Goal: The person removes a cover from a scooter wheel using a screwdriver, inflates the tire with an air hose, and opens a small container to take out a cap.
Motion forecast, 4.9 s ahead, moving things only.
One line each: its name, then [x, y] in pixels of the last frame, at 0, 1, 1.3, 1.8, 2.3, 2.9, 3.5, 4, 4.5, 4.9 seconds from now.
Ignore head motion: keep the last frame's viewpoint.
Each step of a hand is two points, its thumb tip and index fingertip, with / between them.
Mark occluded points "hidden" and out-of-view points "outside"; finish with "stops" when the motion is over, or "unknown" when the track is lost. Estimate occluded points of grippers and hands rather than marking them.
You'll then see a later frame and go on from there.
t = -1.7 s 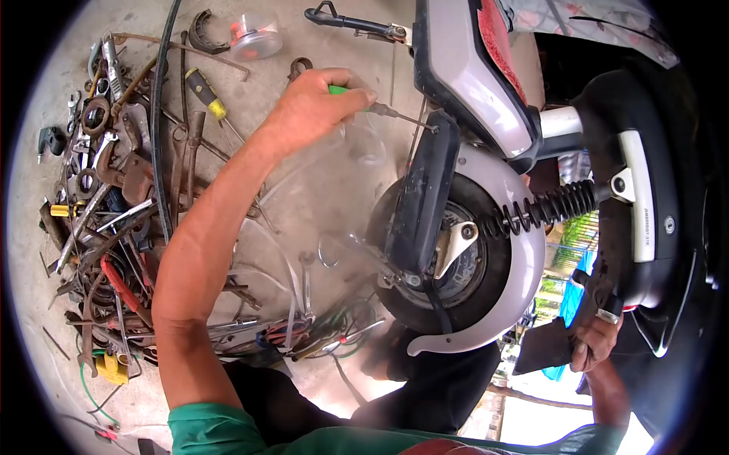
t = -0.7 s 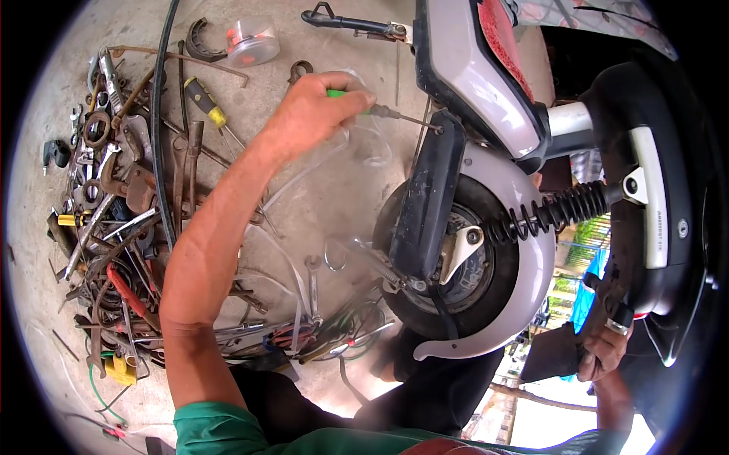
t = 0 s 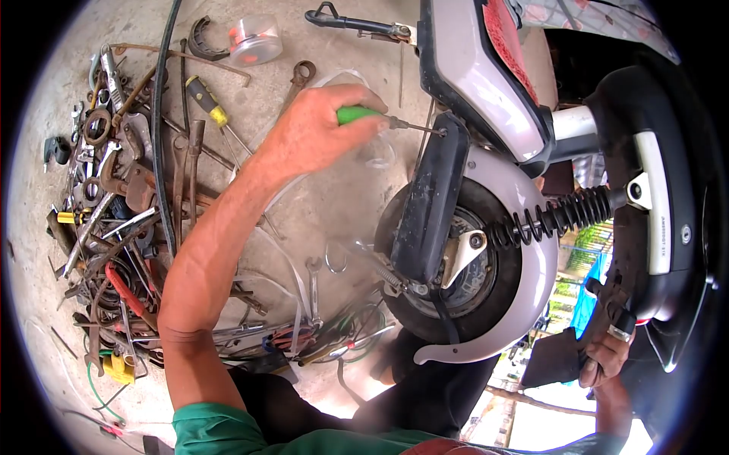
green-handled screwdriver: [382, 119] [391, 104] [389, 107] [391, 103] [397, 103] [390, 105] [393, 106] [394, 101] stops
left hand: [379, 124]/[376, 114] [391, 94]/[384, 85] [382, 99]/[379, 74] [389, 98]/[384, 67] [393, 97]/[392, 62] [385, 100]/[377, 61] [386, 103]/[381, 61] [392, 99]/[385, 64] [402, 101]/[397, 56] [398, 98]/[393, 61]

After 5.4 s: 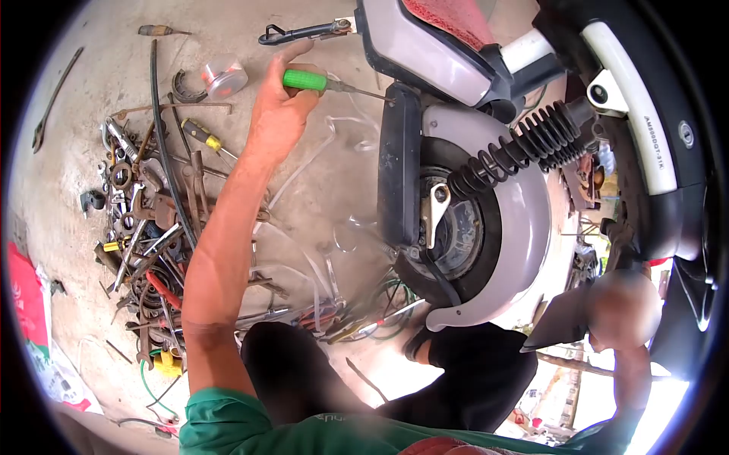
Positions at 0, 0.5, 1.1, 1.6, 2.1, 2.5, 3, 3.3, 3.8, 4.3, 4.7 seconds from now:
green-handled screwdriver: [327, 83] [323, 96] [326, 95] [272, 113] [241, 207] [285, 157] [294, 103] [287, 116] [282, 113] stops
left hand: [319, 78]/[308, 49] [304, 82]/[297, 66] [322, 85]/[303, 67] [256, 105]/[249, 110] [218, 208]/[214, 208] [271, 146]/[266, 144] [294, 105]/[289, 96] [281, 122]/[276, 112] [277, 118]/[273, 110] [278, 121]/[275, 110] [274, 123]/[270, 114]
right hand: [598, 317]/[596, 313] [598, 317]/[603, 310] [606, 328]/[612, 314] [608, 323]/[617, 317] [608, 328]/[622, 324] [605, 332]/[619, 315] [405, 336]/[409, 287] [381, 135]/[421, 96] [391, 121]/[407, 118] [394, 95]/[397, 98] [400, 99]/[401, 104]

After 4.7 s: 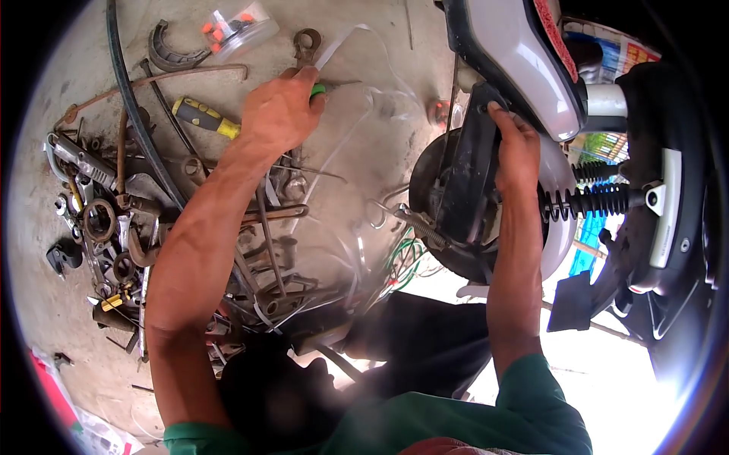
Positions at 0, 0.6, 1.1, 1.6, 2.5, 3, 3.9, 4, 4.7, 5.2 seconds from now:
green-handled screwdriver: [322, 89] [324, 87] [328, 88] [420, 97] [426, 98] [456, 116] [451, 112] [456, 113] [428, 97] [430, 100]
left hand: [317, 97]/[308, 82] [318, 94]/[309, 79] [328, 91]/[317, 83] [417, 106]/[411, 96] [421, 111]/[416, 96] [429, 136]/[453, 115] [423, 131]/[449, 111] [427, 133]/[453, 115] [435, 104]/[418, 80] [435, 100]/[412, 92]

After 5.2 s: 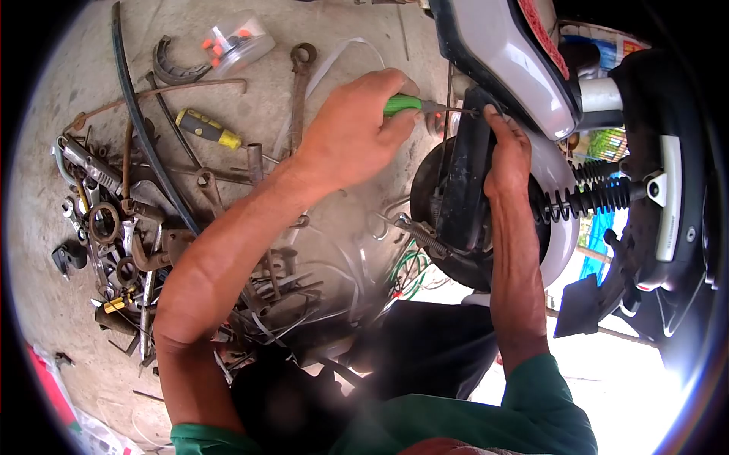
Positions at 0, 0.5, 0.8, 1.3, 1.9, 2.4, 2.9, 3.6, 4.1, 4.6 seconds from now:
green-handled screwdriver: [421, 106] [394, 93] [364, 110] [342, 169] stops
left hand: [422, 103]/[401, 97] [383, 79]/[375, 104] [364, 111]/[350, 109] [395, 124]/[390, 114] [350, 123]/[345, 116] [321, 110]/[321, 104] [314, 142]/[315, 137] [314, 131]/[321, 124] [373, 158]/[381, 145] [345, 170]/[346, 154]
right hand: [490, 107]/[483, 106] [488, 108]/[477, 106] [493, 107]/[482, 108] [492, 108]/[482, 106] [483, 105]/[478, 114] [479, 105]/[476, 112] [488, 109]/[481, 110] [486, 108]/[484, 112] [392, 186]/[375, 180] [410, 171]/[400, 171]

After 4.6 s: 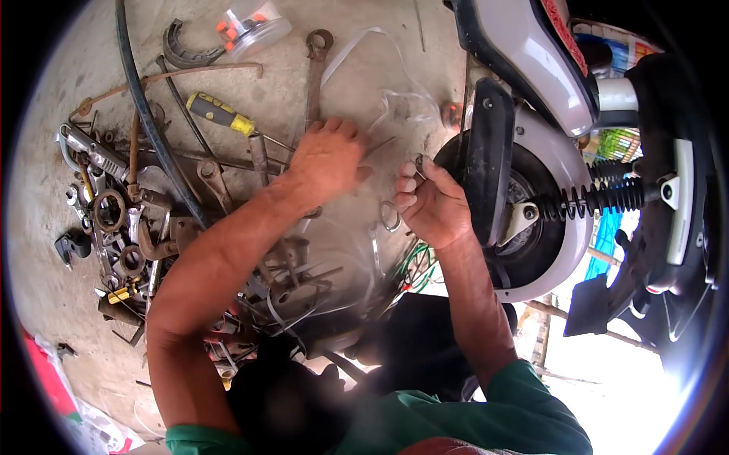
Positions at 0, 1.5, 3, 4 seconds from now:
green-handled screwdriver: [369, 152] [381, 149] [395, 124] [417, 111]
small metal screw: [418, 169] [463, 145] [482, 106] [491, 103]
left hand: [361, 159]/[363, 142] [367, 156]/[362, 144] [388, 141]/[383, 117] [410, 123]/[403, 105]
right hand: [429, 161]/[418, 161] [474, 149]/[462, 141] [486, 131]/[517, 99] [492, 131]/[518, 105]

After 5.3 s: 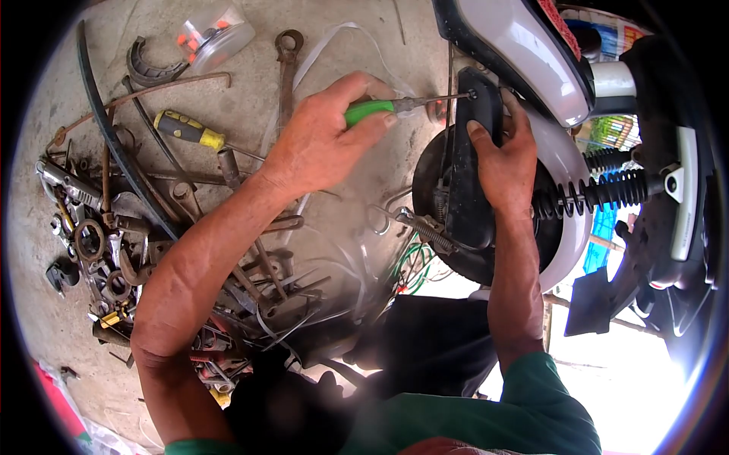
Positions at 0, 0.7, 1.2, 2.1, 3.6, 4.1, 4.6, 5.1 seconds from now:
green-handled screwdriver: [395, 106] [441, 57] [437, 69] [422, 67] [423, 73] [423, 77] [429, 71] [434, 76]
left hand: [390, 118]/[379, 102] [441, 63]/[425, 39] [430, 59]/[408, 32] [407, 70]/[404, 47] [418, 74]/[412, 44] [405, 84]/[403, 45] [426, 79]/[430, 31] [424, 81]/[431, 34]

